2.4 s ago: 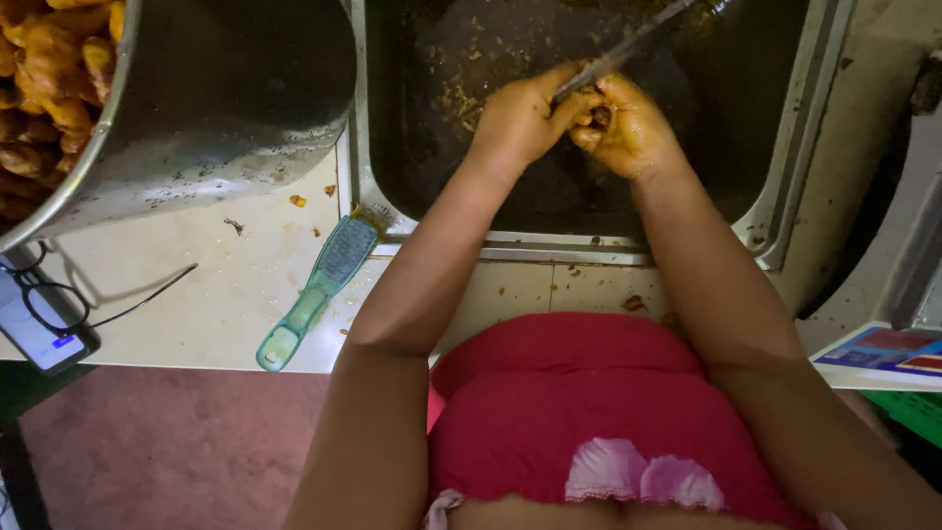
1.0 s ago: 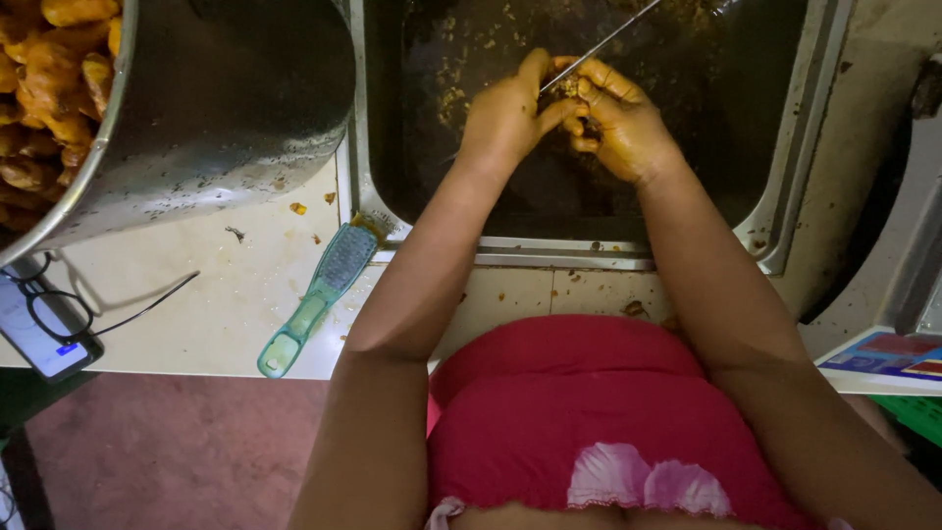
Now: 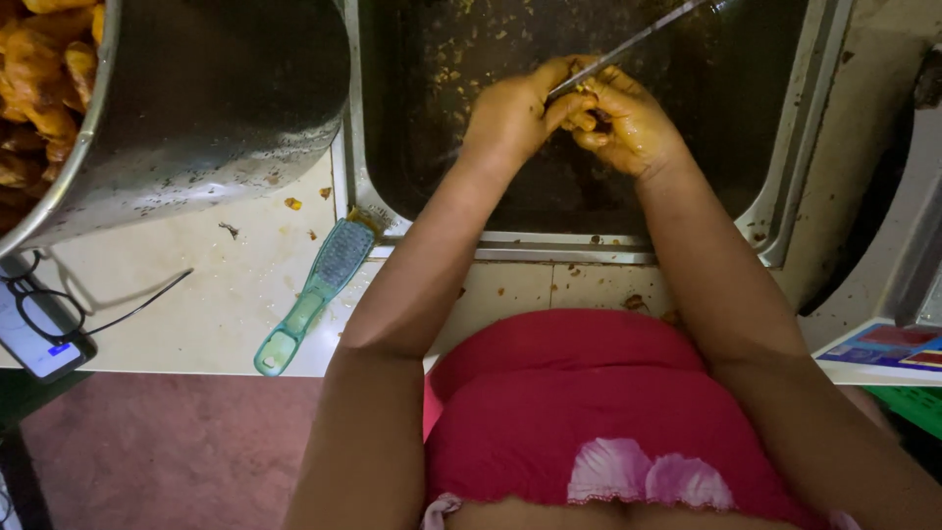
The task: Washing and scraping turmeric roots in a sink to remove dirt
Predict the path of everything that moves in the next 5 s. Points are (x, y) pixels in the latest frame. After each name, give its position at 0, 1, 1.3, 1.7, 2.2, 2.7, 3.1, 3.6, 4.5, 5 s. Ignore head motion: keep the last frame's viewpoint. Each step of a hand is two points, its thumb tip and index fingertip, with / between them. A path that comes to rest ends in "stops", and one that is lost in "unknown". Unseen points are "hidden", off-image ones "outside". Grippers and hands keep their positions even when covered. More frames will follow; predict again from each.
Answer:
long steel knife: (586, 72) (577, 68) (581, 71) (593, 90) (593, 78) (588, 77) (589, 87) (581, 69) (525, 66) outside
turmeric root: (586, 97) (582, 88) (584, 89) (589, 102) (588, 97) (583, 95) (585, 87) (585, 93) (592, 89) (556, 58)
left hand: (589, 103)/(571, 67) (592, 112)/(557, 74) (589, 115)/(559, 74) (587, 109)/(579, 69) (592, 113)/(574, 77) (589, 119)/(560, 68) (587, 108)/(578, 80) (590, 108)/(563, 70) (518, 119)/(498, 75) (511, 47)/(498, 31)
right hand: (580, 82)/(573, 66) (588, 75)/(584, 77) (586, 74)/(583, 78) (587, 68)/(589, 77) (584, 81)/(584, 89) (576, 81)/(589, 91) (577, 82)/(592, 97) (579, 81)/(591, 87) (590, 82)/(599, 89) (550, 57)/(553, 56)

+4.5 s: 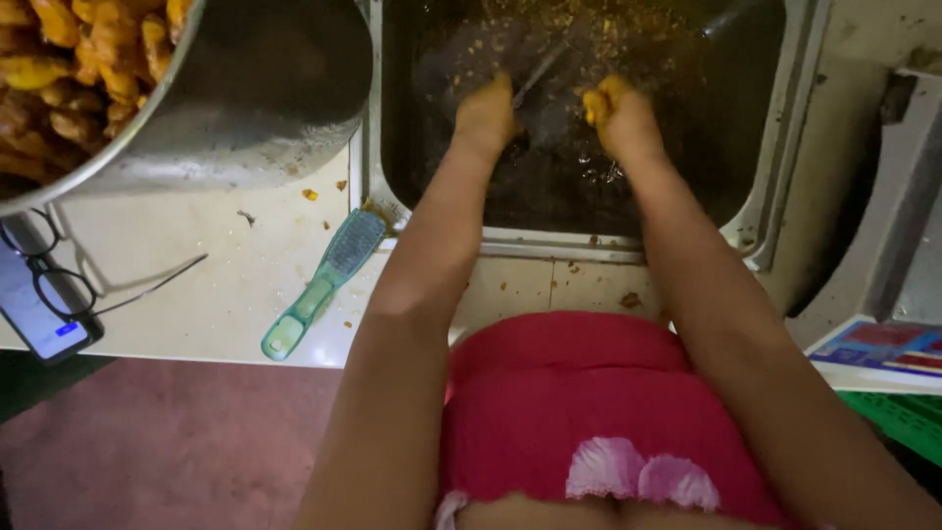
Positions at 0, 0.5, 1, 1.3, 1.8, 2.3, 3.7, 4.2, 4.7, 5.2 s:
long steel knife: (530, 82) (510, 6) (528, 17) (534, 4) (563, 54) (580, 68) (572, 76) (597, 99) (600, 106) (586, 91)
turmeric root: (593, 105) (566, 54) hidden hidden hidden hidden hidden hidden hidden hidden
turmeric root: hidden hidden hidden (602, 24) (597, 100) (594, 90) (588, 93) (592, 124) (590, 132) (592, 101)
left hand: (522, 131)/(504, 90) (518, 63)/(506, 49) (538, 61)/(518, 65) (538, 52)/(539, 54) (575, 90)/(553, 47) (596, 108)/(576, 60) (586, 110)/(566, 66) (589, 110)/(581, 94) (583, 126)/(594, 85) (594, 116)/(585, 93)
right hand: (591, 98)/(599, 105) (561, 52)/(564, 52) unknown

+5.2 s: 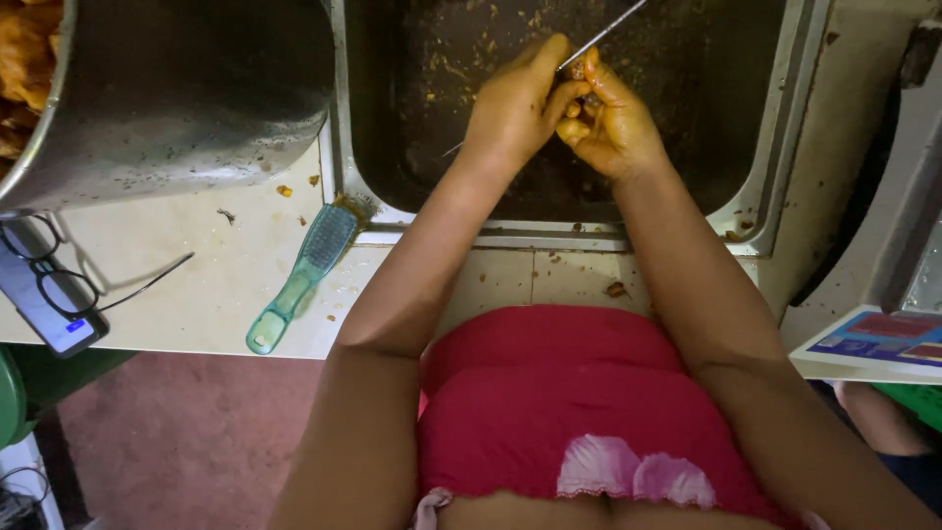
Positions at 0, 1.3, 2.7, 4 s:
turmeric root: (580, 72) (575, 72) (564, 84) (573, 75)
left hand: (577, 89)/(566, 64) (571, 92)/(548, 49) (559, 99)/(543, 65) (568, 95)/(558, 53)
right hand: (587, 59)/(582, 70) (581, 71)/(584, 67) (567, 72)/(567, 75) (575, 72)/(576, 73)

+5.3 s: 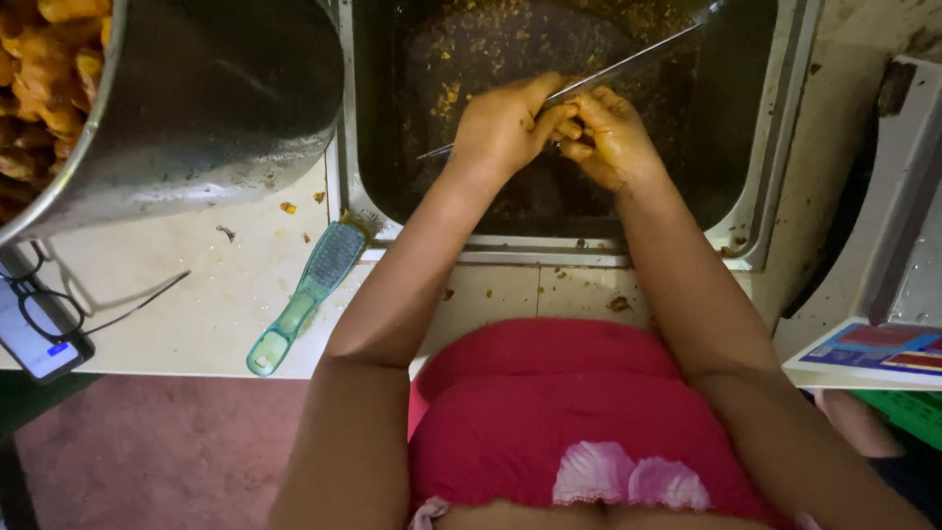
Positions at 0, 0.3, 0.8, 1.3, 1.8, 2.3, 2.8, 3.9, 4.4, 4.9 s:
long steel knife: (571, 88) (515, 76) (495, 40) (496, 48) (488, 23) (523, 37) (529, 53) (543, 51) (504, 38) (522, 55)
turmeric root: (574, 112) (583, 106) (546, 74) outside hidden hidden hidden hidden hidden hidden
turmeric root: hidden hidden hidden hidden (608, 50) (556, 75) (564, 81) (562, 111) (527, 109) (517, 121)
left hand: (571, 111)/(559, 84) (486, 93)/(495, 76) (514, 68)/(514, 58) (523, 71)/(516, 83) (518, 49)/(513, 47) (550, 69)/(547, 64) (556, 77)/(559, 68) (562, 81)/(555, 82) (526, 84)/(520, 66) (512, 111)/(515, 70)
right hand: (574, 90)/(578, 101) (578, 105)/(579, 107) (555, 80)/(540, 72) outside outside (613, 46)/(572, 40) (592, 85)/(616, 48) (577, 66)/(566, 77) (523, 109)/(525, 109) (524, 126)/(519, 119)

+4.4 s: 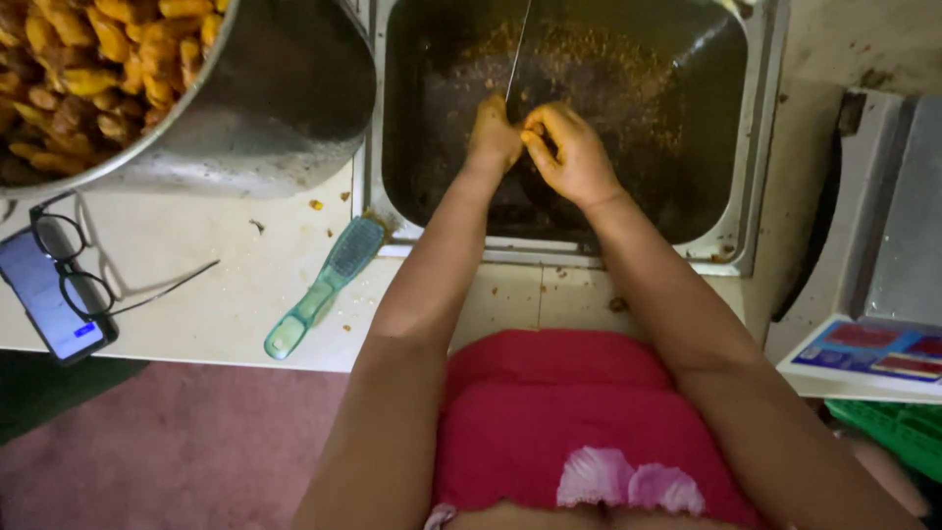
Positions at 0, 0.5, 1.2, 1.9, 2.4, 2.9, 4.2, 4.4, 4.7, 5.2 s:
long steel knife: (512, 81) (528, 95) (521, 97) (530, 100) (530, 99) (541, 96) (564, 113) (544, 100) (552, 107) (548, 98)
turmeric root: (533, 134) (523, 147) (523, 130) (546, 131) (559, 131) (560, 123) (571, 135) (565, 118) (565, 127) (559, 118)
left hand: (531, 120)/(526, 105) (518, 143)/(521, 108) (507, 98)/(508, 99) (523, 125)/(518, 98) (530, 130)/(525, 112) (559, 138)/(533, 98) (561, 138)/(554, 102) (567, 138)/(534, 89) (565, 139)/(549, 99) (563, 137)/(539, 97)
right hand: (529, 134)/(530, 134) (529, 152)/(525, 146) (523, 136)/(526, 131) (530, 125)/(533, 121) (556, 127)/(546, 119) (560, 118)/(552, 109) (566, 113)/(564, 117) (573, 109)/(558, 110) (566, 120)/(564, 121) (567, 109)/(557, 109)

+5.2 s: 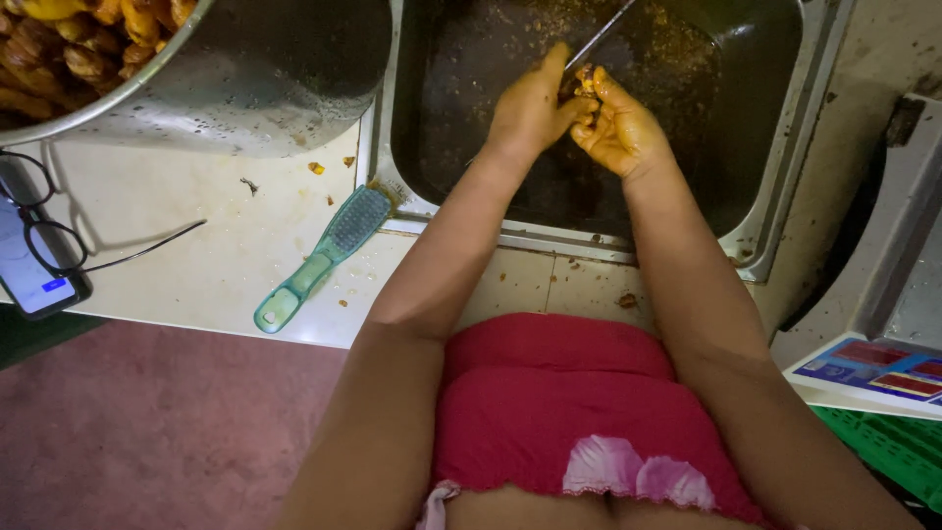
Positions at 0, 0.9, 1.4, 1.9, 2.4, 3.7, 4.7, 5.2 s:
long steel knife: (577, 59) (578, 60) (582, 65) (593, 76) (578, 69) (592, 76) (580, 74) (582, 72)
turmeric root: (586, 82) (587, 82) (587, 81) (591, 105) (588, 86) (594, 101) (595, 88) (596, 87)
left hand: (587, 105)/(566, 56) (583, 100)/(570, 57) (581, 101)/(577, 52) (587, 100)/(588, 66) (589, 104)/(575, 50) (593, 99)/(593, 62) (594, 98)/(582, 54) (594, 105)/(574, 58)
right hand: (596, 73)/(584, 72) (595, 85)/(587, 73) (592, 83)/(590, 77) (596, 85)/(594, 85) (597, 85)/(596, 78) (600, 88)/(599, 89) (604, 72)/(589, 68) (603, 70)/(595, 70)

